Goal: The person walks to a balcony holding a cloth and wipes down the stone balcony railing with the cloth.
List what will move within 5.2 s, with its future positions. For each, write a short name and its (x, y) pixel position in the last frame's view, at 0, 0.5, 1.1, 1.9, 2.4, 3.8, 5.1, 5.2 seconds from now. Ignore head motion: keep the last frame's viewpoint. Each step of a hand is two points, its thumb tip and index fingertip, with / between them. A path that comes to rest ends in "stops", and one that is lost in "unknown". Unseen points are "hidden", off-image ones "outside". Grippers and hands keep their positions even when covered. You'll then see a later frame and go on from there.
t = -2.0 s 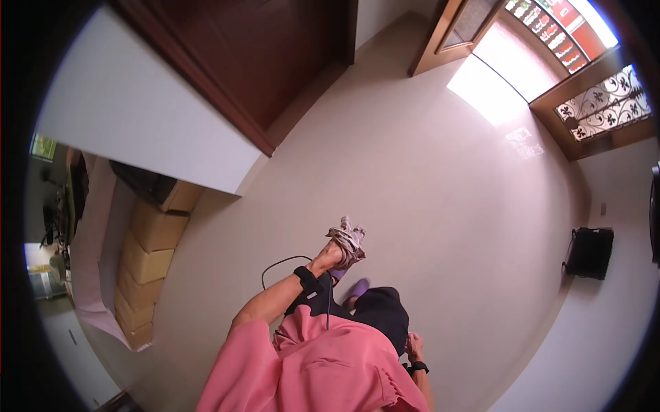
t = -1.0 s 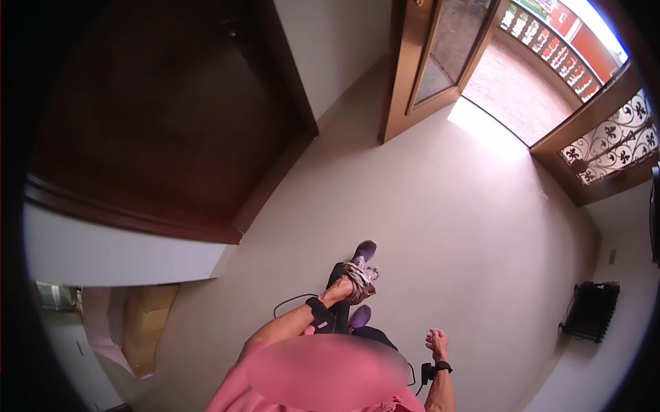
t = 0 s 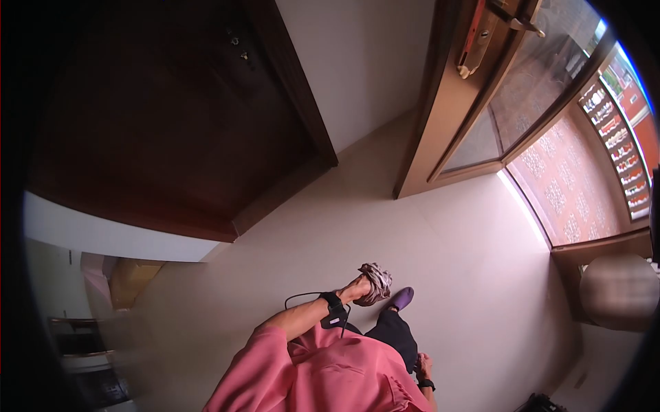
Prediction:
striped mauve cloth: (374, 283) (407, 269) (458, 240) (490, 212) (530, 198) (585, 159) (602, 156) (606, 159)
left hand: (381, 289)/(388, 279) (416, 274)/(421, 264) (458, 245)/(463, 238) (492, 211)/(496, 210) (533, 196)/(534, 201) (588, 159)/(587, 163) (604, 159)/(604, 161) (609, 162)/(608, 163)
right hand: (420, 350)/(416, 350) (452, 331)/(449, 330) (458, 333)/(454, 333) (486, 305)/(480, 308) (554, 273)/(550, 273) (590, 220)/(587, 221) (602, 209)/(600, 210) (607, 209)/(605, 210)

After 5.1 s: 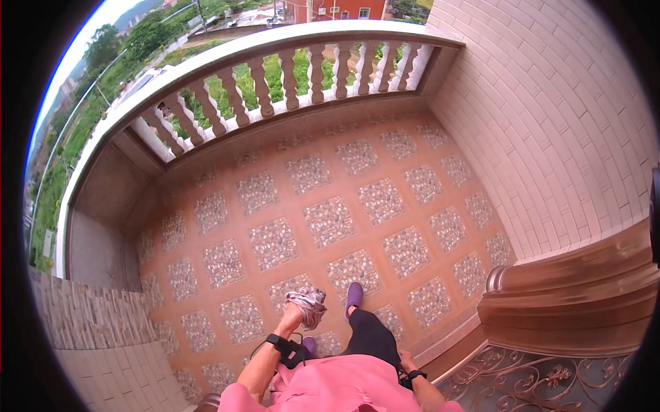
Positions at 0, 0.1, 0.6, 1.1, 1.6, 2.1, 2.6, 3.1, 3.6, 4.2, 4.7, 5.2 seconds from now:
striped mauve cloth: (308, 306) (320, 294) (349, 225) (353, 157) (380, 121) (419, 89) (436, 72) (439, 61) (465, 32) (451, 37) (436, 30) (397, 22)
left hand: (317, 302)/(320, 297) (331, 290)/(333, 282) (356, 221)/(356, 218) (360, 155)/(363, 154) (389, 120)/(387, 122) (427, 93)/(426, 90) (441, 73)/(441, 71) (445, 66)/(443, 66) (459, 35)/(459, 30) (417, 34)/(415, 28) (400, 30)/(394, 26) (397, 31)/(392, 25)
right hand: (395, 347)/(393, 352) (404, 335)/(401, 339) (425, 263)/(422, 266) (426, 237)/(423, 241) (434, 183)/(432, 186) (449, 127)/(446, 131) (446, 72)/(433, 75) (447, 57)/(438, 61) (472, 31)/(464, 31) (448, 38)/(451, 37) (434, 34)/(435, 31) (402, 27)/(398, 23)

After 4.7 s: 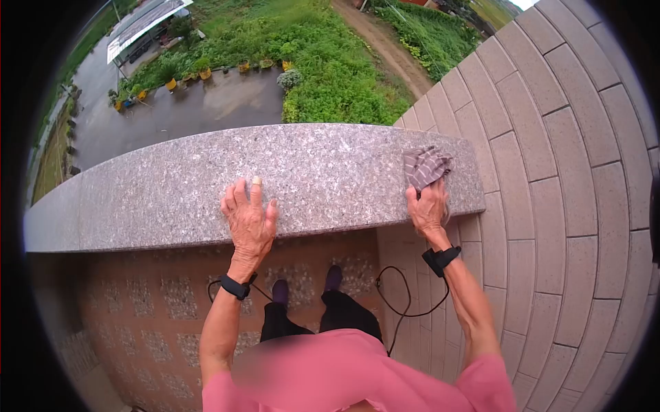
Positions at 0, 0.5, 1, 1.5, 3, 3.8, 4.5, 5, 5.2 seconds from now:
striped mauve cloth: (427, 173) (285, 146) (444, 137) (459, 151) (400, 157) (194, 151) (225, 184) (442, 189) (420, 190)
left hand: (270, 201)/(256, 179) (261, 204)/(249, 179) (260, 203)/(250, 178) (261, 205)/(252, 181) (137, 211)/(127, 199) (135, 212)/(126, 200) (134, 212)/(123, 200) (138, 213)/(126, 200) (139, 214)/(128, 201)
right hand: (411, 187)/(424, 172) (291, 174)/(286, 153) (446, 143)/(451, 127) (454, 165)/(462, 150) (411, 163)/(412, 142) (188, 150)/(191, 125) (244, 200)/(236, 176) (443, 198)/(452, 186) (417, 199)/(428, 189)

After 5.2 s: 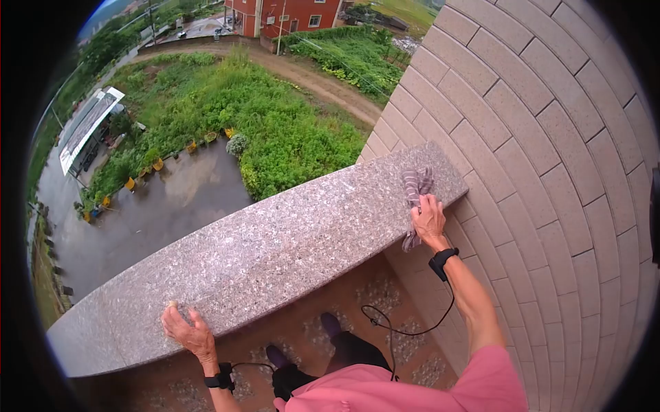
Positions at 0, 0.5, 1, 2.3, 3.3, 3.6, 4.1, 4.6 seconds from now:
striped mauve cloth: (417, 198) (270, 260) (151, 312) (316, 219) (102, 315) (118, 326) (273, 258) (247, 279)
left hand: (189, 310)/(172, 301) (195, 316)/(181, 302) (123, 347)/(114, 339) (117, 342)/(107, 335) stops
right hand: (418, 206)/(422, 194) (275, 284)/(274, 262) (169, 342)/(155, 321) (325, 212)/(327, 188) (107, 322)/(93, 307) (131, 334)/(114, 324) (286, 260)/(272, 241) (255, 288)/(247, 266)

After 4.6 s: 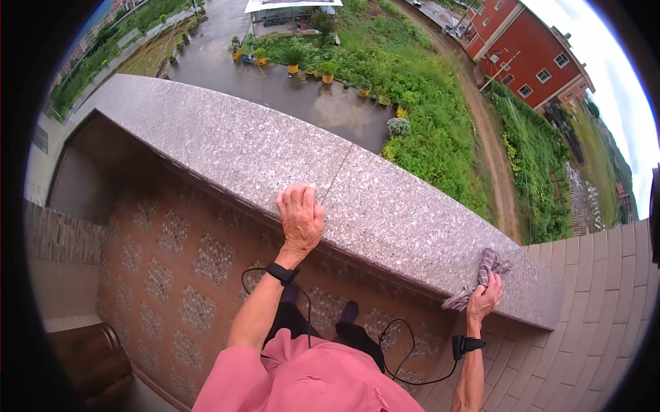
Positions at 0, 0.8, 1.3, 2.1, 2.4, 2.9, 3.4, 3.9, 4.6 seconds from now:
striped mauve cloth: (483, 276) (283, 184) (219, 150) (462, 295) (453, 325) (399, 292) (234, 222) (218, 228) (332, 189)
left hand: (317, 203)/(313, 185) (192, 138)/(191, 126) (193, 137)/(192, 126) (189, 135)/(188, 126) (190, 134)/(189, 126) (194, 139)/(192, 129) stops
right hand: (483, 285)/(492, 270) (280, 201)/(283, 177) (208, 181)/(208, 153) (449, 311)/(471, 298) (468, 322)/(476, 324) (409, 280)/(426, 280) (238, 212)/(248, 209) (222, 225)/(220, 206) (318, 213)/(333, 180)

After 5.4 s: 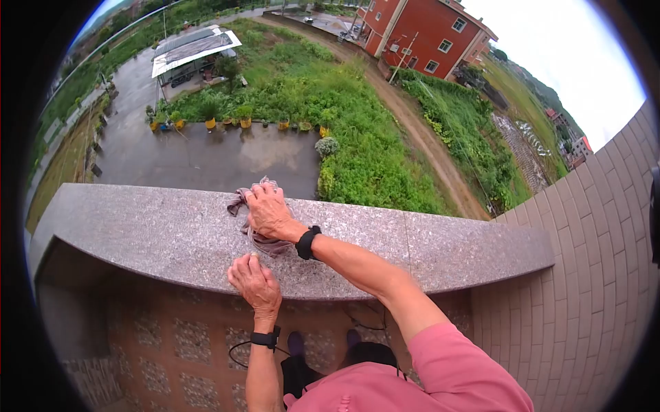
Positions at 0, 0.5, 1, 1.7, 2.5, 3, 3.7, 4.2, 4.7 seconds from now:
striped mauve cloth: (258, 214) (280, 228) (429, 239) (340, 246) (174, 245) (358, 272) (403, 228) (258, 205) (165, 196)
left hand: (263, 265)/(255, 253) (265, 269)/(259, 256) (265, 269)/(262, 258) (163, 264)/(157, 248) (148, 252)/(144, 237) (141, 251)/(139, 237) (144, 251)/(140, 238) (148, 251)/(143, 239) (149, 251)/(145, 240)
right hand: (254, 213)/(251, 193) (287, 243)/(275, 225) (432, 247)/(427, 234) (332, 260)/(336, 239) (176, 274)/(172, 250) (370, 294)/(366, 277) (395, 227)/(405, 218) (241, 202)/(252, 187) (152, 209)/(158, 192)

